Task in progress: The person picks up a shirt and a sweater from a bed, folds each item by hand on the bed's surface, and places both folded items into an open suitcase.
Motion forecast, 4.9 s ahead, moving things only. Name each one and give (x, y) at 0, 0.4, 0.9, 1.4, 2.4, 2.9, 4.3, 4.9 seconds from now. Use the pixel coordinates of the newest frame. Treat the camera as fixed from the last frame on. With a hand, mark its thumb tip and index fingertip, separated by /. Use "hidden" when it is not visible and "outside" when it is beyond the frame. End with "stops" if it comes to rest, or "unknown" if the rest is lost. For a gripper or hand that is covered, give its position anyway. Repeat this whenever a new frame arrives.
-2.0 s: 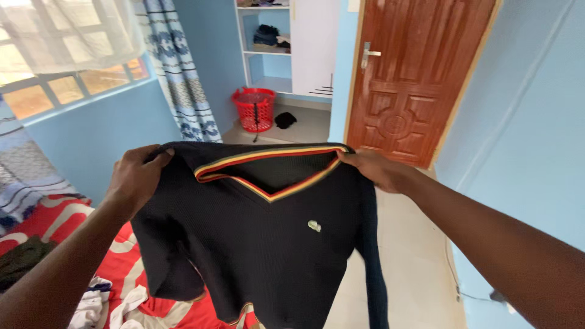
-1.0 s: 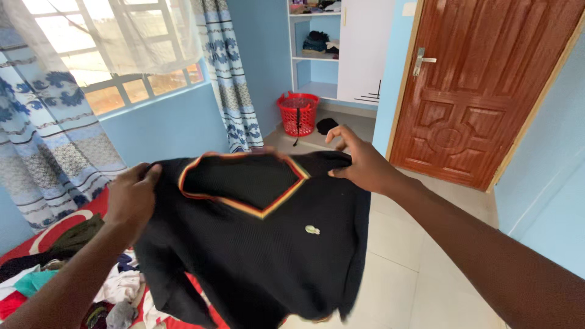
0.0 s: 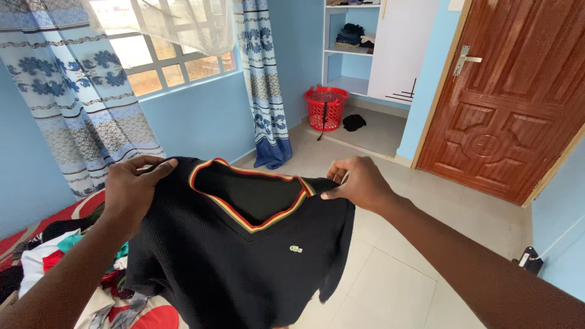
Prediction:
black V-neck sweater: (239, 254) (236, 252) (239, 247) (234, 251) (237, 271) (223, 317) outside outside
left hand: (173, 165)/(168, 165) (169, 161)/(166, 161) (167, 167)/(163, 168) (148, 174)/(141, 175) (130, 214)/(122, 217) (81, 290)/(69, 298) outside outside
right hand: (323, 197)/(332, 183) (321, 182)/(321, 175) (324, 167)/(316, 164) (318, 182)/(334, 176) (311, 184)/(314, 176) (287, 205)/(301, 205) (181, 265)/(201, 260) outside

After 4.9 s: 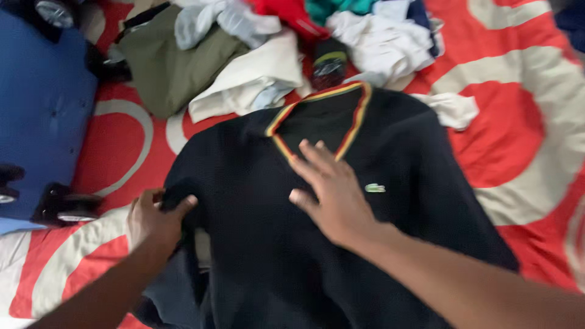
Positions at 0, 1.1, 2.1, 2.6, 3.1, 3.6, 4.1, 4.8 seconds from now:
black V-neck sweater: (320, 224) (328, 274) (363, 253) (343, 236) (337, 226) (343, 227) (344, 232) (348, 228)
left hand: (193, 199)/(159, 191) (196, 249)/(213, 224) (230, 217)/(232, 188) (247, 240)/(202, 210) (218, 221)/(209, 210) (195, 228)/(196, 216) (199, 186)/(204, 178) (207, 240)/(202, 217)
right hand: (295, 195)/(297, 157) (202, 259)/(201, 258) (247, 217)/(231, 237) (371, 189)/(367, 192) (405, 180)/(409, 193) (424, 173)/(430, 166) (401, 201)/(445, 155) (424, 169)/(425, 171)

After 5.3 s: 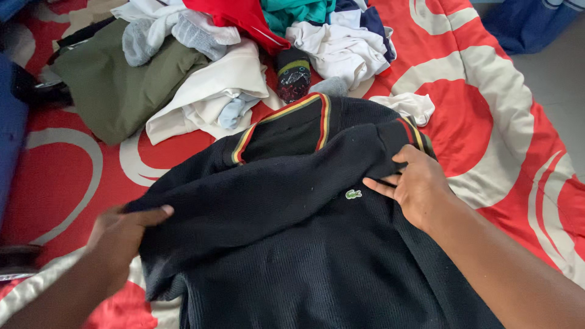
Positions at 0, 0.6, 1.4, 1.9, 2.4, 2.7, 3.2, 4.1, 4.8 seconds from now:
black V-neck sweater: (311, 228) (306, 228) (298, 224) (293, 220) (295, 217) (296, 219) (298, 221) (322, 230) (348, 221)
left hand: (153, 211)/(118, 217) (183, 238)/(131, 238) (150, 275)/(111, 204) (170, 271)/(123, 212) (128, 272)/(118, 250) (134, 283)/(127, 249) (151, 288)/(151, 242) (289, 241)/(267, 201) (377, 199)/(371, 173)
right hand: (395, 156)/(390, 156) (382, 172)/(387, 162) (202, 186)/(217, 165) (118, 211)/(148, 179) (125, 163)/(128, 161) (146, 205)/(160, 180) (166, 191)/(164, 168) (345, 228)/(348, 173) (445, 157)/(448, 162)

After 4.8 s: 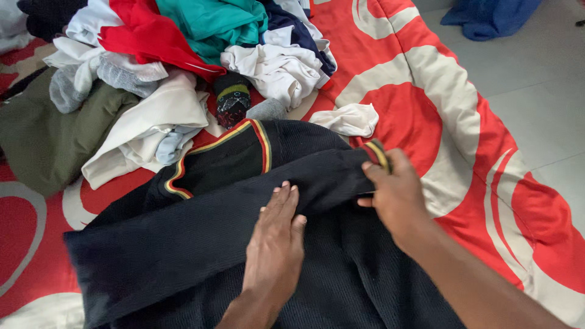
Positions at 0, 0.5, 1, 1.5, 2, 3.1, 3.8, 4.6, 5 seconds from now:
black V-neck sweater: (270, 242) (270, 236) (272, 239) (264, 242) (263, 243) (246, 238) (240, 227) (267, 239) (278, 244)
left hand: (296, 216)/(292, 189) (85, 230)/(78, 261) (137, 244)/(96, 256) (282, 247)/(273, 200) (188, 212)/(241, 200) (158, 206)/(145, 198) (156, 166)/(132, 170) (367, 251)/(338, 189) (410, 276)/(353, 177)
right hand: (364, 165)/(370, 169) (389, 165)/(395, 160) (395, 153)/(396, 151) (364, 173)/(374, 161) (290, 235)/(262, 211) (266, 158)/(264, 122) (254, 126)/(275, 116) (406, 244)/(406, 233) (431, 137)/(410, 154)

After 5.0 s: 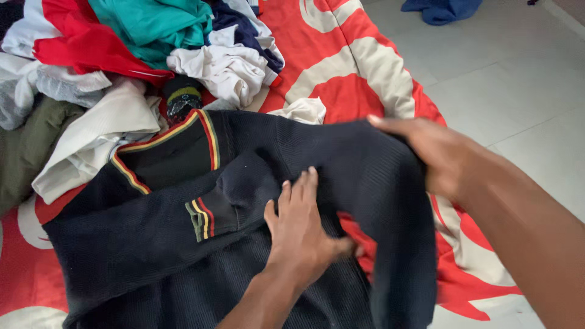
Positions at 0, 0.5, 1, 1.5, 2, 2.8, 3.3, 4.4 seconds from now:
black V-neck sweater: (238, 228) (230, 225) (204, 227) (207, 236) (201, 238) (213, 233) (222, 235) (225, 220)
left hand: (359, 250)/(309, 163) (287, 169)/(275, 164) (230, 219)/(169, 196) (138, 255)/(125, 250) (56, 312)/(52, 295) (83, 308)/(63, 277) (95, 276)/(98, 290) (279, 149)/(267, 136)
right hand: (375, 122)/(360, 138) (340, 214)/(342, 212) (151, 173)/(176, 166) (184, 253)/(183, 182) (234, 239)/(221, 168) (103, 287)/(133, 255) (122, 257)/(152, 223) (309, 215)/(304, 189)

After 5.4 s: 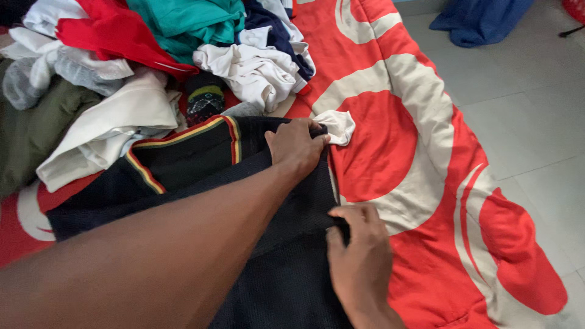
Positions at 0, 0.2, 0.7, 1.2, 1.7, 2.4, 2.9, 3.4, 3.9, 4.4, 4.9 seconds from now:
black V-neck sweater: (229, 233) (226, 235) (198, 251) (228, 256) (222, 260) (210, 266) (189, 252) (205, 186) (222, 276) (230, 279) (230, 257)
left hand: (331, 143)/(319, 133) (327, 129)/(316, 126) (181, 258)/(155, 236) (121, 264)/(110, 268) (110, 249)/(85, 239) (103, 261)/(87, 254) (63, 238)/(70, 206) (38, 117)/(29, 85) (69, 301)/(65, 261) (61, 230)/(97, 231) (105, 170)/(122, 176)
right hand: (332, 234)/(338, 209) (350, 223)/(352, 211) (329, 226)/(327, 188) (156, 298)/(146, 257) (140, 309)/(144, 251) (267, 205)/(318, 168) (273, 181)/(274, 157) (313, 85)/(357, 71) (358, 254)/(348, 229) (347, 167)/(334, 199) (321, 147)/(318, 152)

